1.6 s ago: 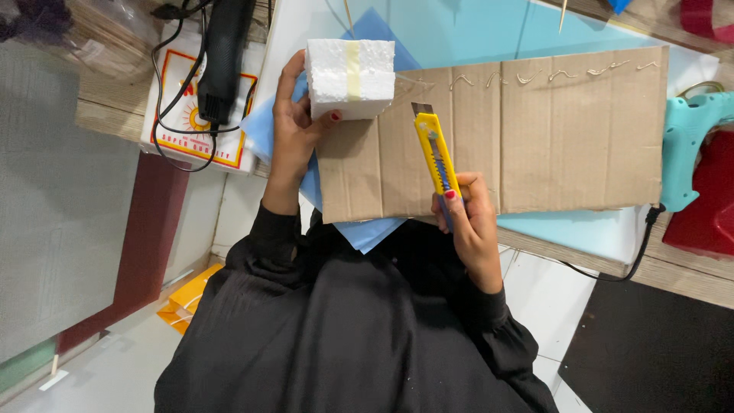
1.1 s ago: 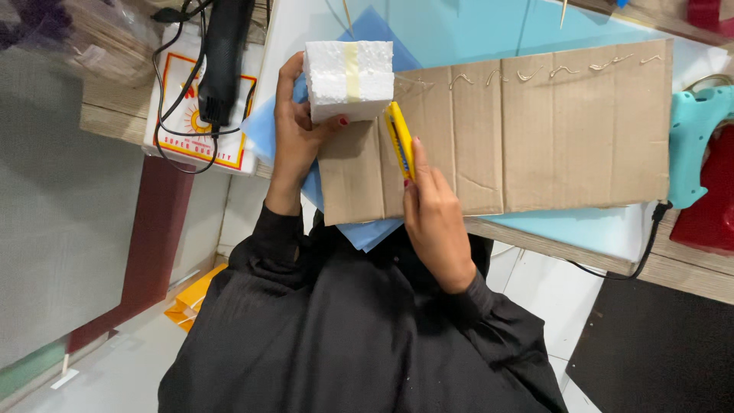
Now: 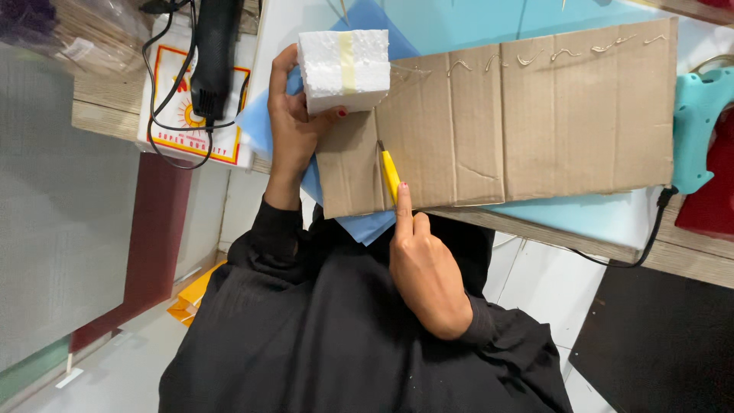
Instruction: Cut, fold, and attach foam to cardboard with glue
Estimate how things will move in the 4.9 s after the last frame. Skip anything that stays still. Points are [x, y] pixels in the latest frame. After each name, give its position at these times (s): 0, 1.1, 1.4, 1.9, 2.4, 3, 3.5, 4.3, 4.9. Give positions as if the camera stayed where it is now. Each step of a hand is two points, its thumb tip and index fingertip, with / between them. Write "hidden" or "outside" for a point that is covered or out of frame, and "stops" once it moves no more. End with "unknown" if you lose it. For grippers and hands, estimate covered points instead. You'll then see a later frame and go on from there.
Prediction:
white foam block: [344, 69] [386, 65] [423, 64] [428, 59] stops
brown cardboard sheet: [495, 124] [523, 129] [545, 123] [550, 121] [537, 118] [532, 120] stops
yellow utility knife: [392, 179] [466, 68] [488, 51] [492, 52] [513, 102] [464, 119] [454, 129] [456, 175] [459, 221]
left hand: [349, 114]/[301, 56] [377, 111]/[369, 37] [382, 105]/[414, 31] [450, 84]/[428, 17] [445, 86]/[425, 23] [447, 87]/[426, 23] [449, 90]/[426, 27] [447, 87]/[431, 24] [447, 85]/[434, 18]
right hand: [413, 243]/[406, 194] [439, 114]/[460, 84] [459, 95]/[476, 84] [461, 98]/[477, 77] [509, 149]/[518, 110] [468, 163]/[479, 112] [459, 184]/[469, 133] [458, 236]/[471, 184] [462, 279]/[472, 228]

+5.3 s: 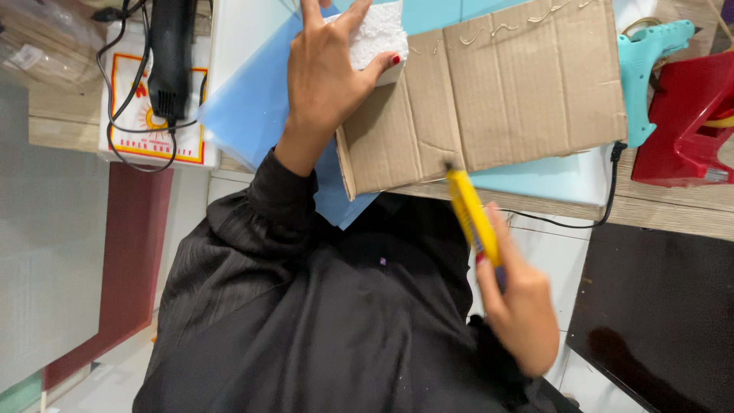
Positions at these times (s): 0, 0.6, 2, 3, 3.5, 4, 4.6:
brown cardboard sheet: [482, 94] [487, 91] [470, 116] [468, 113] [483, 103] [482, 105] [491, 106]
yellow utility knife: [475, 224] [406, 26] [502, 41] [503, 104] [445, 97] [443, 113] [448, 124]
left hand: [398, 61]/outside [397, 49]/[378, 15] [448, 54]/[454, 21] [444, 58]/[442, 30] [444, 58]/[443, 34] [447, 58]/[447, 31] [453, 50]/[449, 36]
right hand: [478, 265]/[484, 221] [418, 91]/[419, 60] [464, 82]/[475, 71] [494, 147]/[509, 107] [438, 149]/[455, 101] [445, 192]/[449, 114] [444, 179]/[462, 130]

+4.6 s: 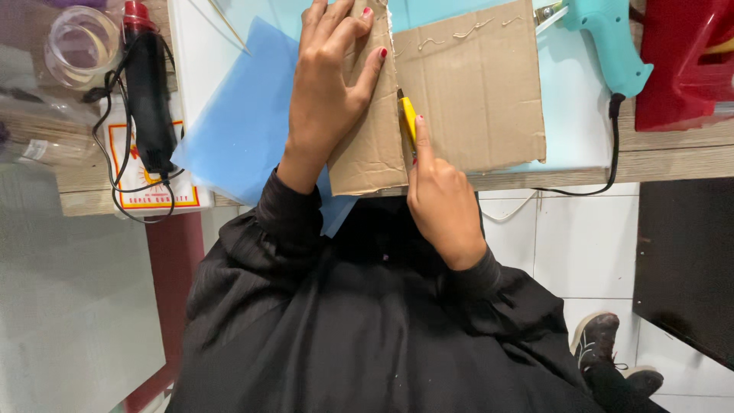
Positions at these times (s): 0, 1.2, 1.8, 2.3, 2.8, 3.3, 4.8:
brown cardboard sheet: [436, 98] [434, 99] [435, 101] [435, 102] [435, 101] [443, 86] [417, 104]
yellow utility knife: [409, 120] [408, 140] [411, 166] [417, 194] [427, 222] [398, 121] [476, 28]
left hand: [382, 53]/[374, 41] [383, 54]/[368, 50] [382, 54]/[369, 49] [383, 54]/[371, 49] [382, 54]/[369, 48] [382, 55]/[376, 35] [413, 58]/[377, 35]
right hand: [418, 176]/[425, 123] [411, 201]/[416, 141] [425, 229]/[419, 168] [428, 253]/[425, 194] [446, 275]/[442, 219] [369, 167]/[408, 147] [434, 100]/[481, 78]

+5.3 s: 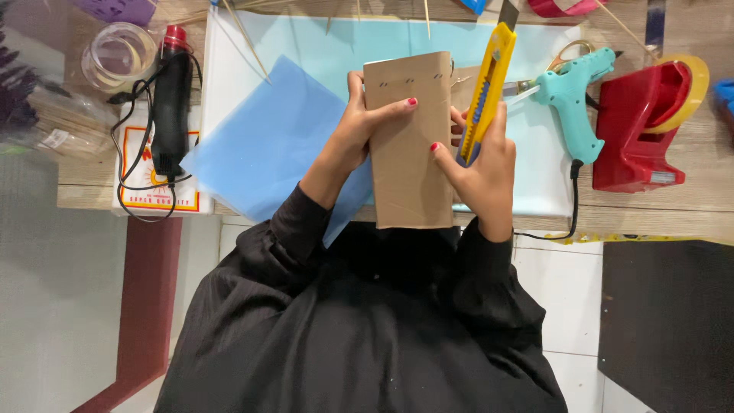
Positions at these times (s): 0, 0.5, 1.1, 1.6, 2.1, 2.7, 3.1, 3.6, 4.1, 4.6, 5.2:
white foam block: hidden [391, 119] [381, 137] [390, 150] [400, 149] [413, 151] [427, 161] [410, 170] [396, 170] [367, 167] [372, 171]
brown cardboard sheet: [411, 143] [386, 49] [375, 78] [386, 80] [386, 83] [389, 89] [409, 91] [393, 99] [389, 106] [382, 97] [384, 97]
yellow utility knife: [486, 89] [498, 145] [488, 148] [508, 161] [534, 153] [545, 154] [565, 164] [554, 158] [525, 158] [490, 149] [507, 154]
left hand: [413, 109]/[378, 95] [387, 188]/[330, 60] [369, 187]/[328, 89] [359, 202]/[323, 106] [282, 167]/[351, 100] [322, 150]/[362, 102] [324, 158]/[366, 117] [317, 218]/[369, 98] [318, 220]/[370, 106] [322, 237]/[357, 94] [280, 228]/[359, 85]
right hand: [437, 151]/[476, 115] [406, 185]/[458, 149] [403, 182]/[449, 153] [421, 184]/[473, 153] [435, 179]/[485, 154] [440, 174]/[489, 152] [534, 176]/[532, 165] [512, 167]/[506, 167] [436, 210]/[479, 173] [413, 204]/[448, 176] [417, 210]/[460, 172]

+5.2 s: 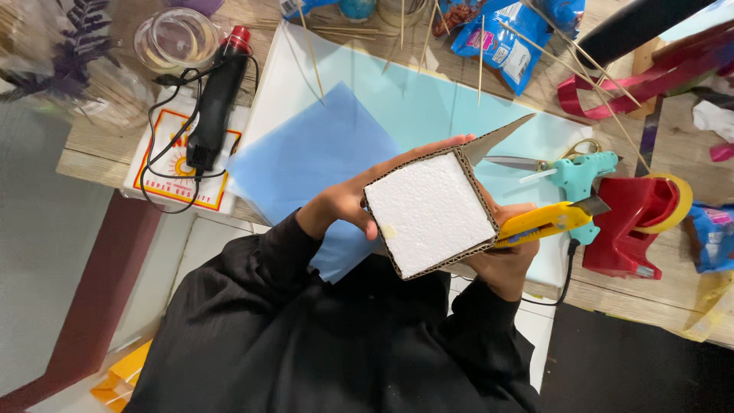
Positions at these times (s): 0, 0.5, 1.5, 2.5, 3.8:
white foam block: [430, 215] [478, 164] [480, 140] [489, 146] [468, 151]
brown cardboard sheet: [459, 153] [519, 117] [525, 132] [529, 147] [508, 154]
yellow utility knife: [542, 224] [563, 240] [626, 178] [614, 189] [629, 171]
left hand: [366, 257]/[461, 144] [431, 164]/[474, 106] [455, 204]/[510, 94] [476, 197]/[560, 93] [453, 214]/[521, 118]
right hand: [447, 255]/[493, 228] [451, 218]/[521, 224] [478, 199]/[571, 160] [476, 198]/[571, 170] [496, 220]/[572, 176]

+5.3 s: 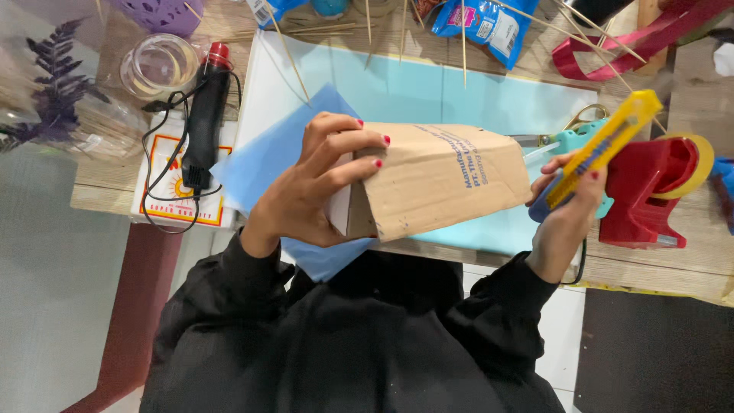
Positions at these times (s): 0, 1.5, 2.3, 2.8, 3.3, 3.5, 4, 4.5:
white foam block: [339, 209] [356, 142] hidden hidden hidden hidden hidden hidden
brown cardboard sheet: [436, 178] [426, 187] [391, 160] [390, 163] [397, 164] [396, 163] [402, 165] [383, 179]
yellow utility knife: [596, 153] [556, 158] [483, 132] [463, 121] [443, 110] stops
turquoise hot glue gun: [577, 143] [577, 143] [577, 143] [590, 147] [604, 142] [655, 144] [613, 153] [503, 158]
left hand: [386, 237]/[377, 176] [384, 192]/[405, 125] [326, 169]/[347, 109] [327, 178]/[341, 119] [335, 184]/[347, 91] [330, 185]/[345, 93] [331, 191]/[349, 97] [319, 205]/[347, 127]
right hand: [588, 177]/[557, 170] [479, 207]/[514, 177] [490, 178]/[479, 144] [583, 184]/[605, 147] [591, 182]/[622, 151] [624, 187]/[651, 161] [588, 189]/[610, 160] [520, 208]/[515, 173]

